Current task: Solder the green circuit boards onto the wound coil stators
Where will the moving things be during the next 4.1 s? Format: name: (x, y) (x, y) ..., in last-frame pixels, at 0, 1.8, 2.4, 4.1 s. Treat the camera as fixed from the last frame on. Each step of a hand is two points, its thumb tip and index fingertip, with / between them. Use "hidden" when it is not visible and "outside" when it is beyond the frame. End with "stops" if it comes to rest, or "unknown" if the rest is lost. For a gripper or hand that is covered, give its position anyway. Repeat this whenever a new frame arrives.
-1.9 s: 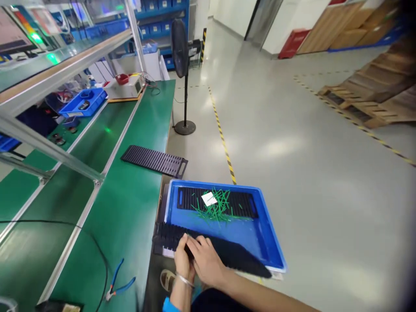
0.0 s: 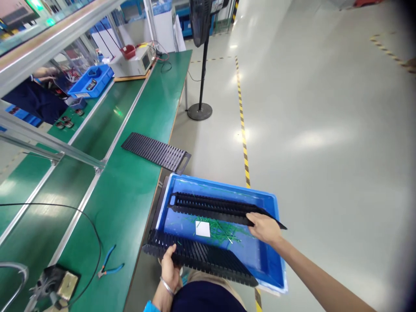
black slotted plastic rack: (200, 257) (155, 248) (182, 244) (184, 230)
black slotted plastic rack: (224, 211) hidden (226, 235) hidden
left hand: (175, 246)/(175, 246) (116, 237)/(131, 230) (148, 225)/(160, 215) (129, 205)/(140, 199)

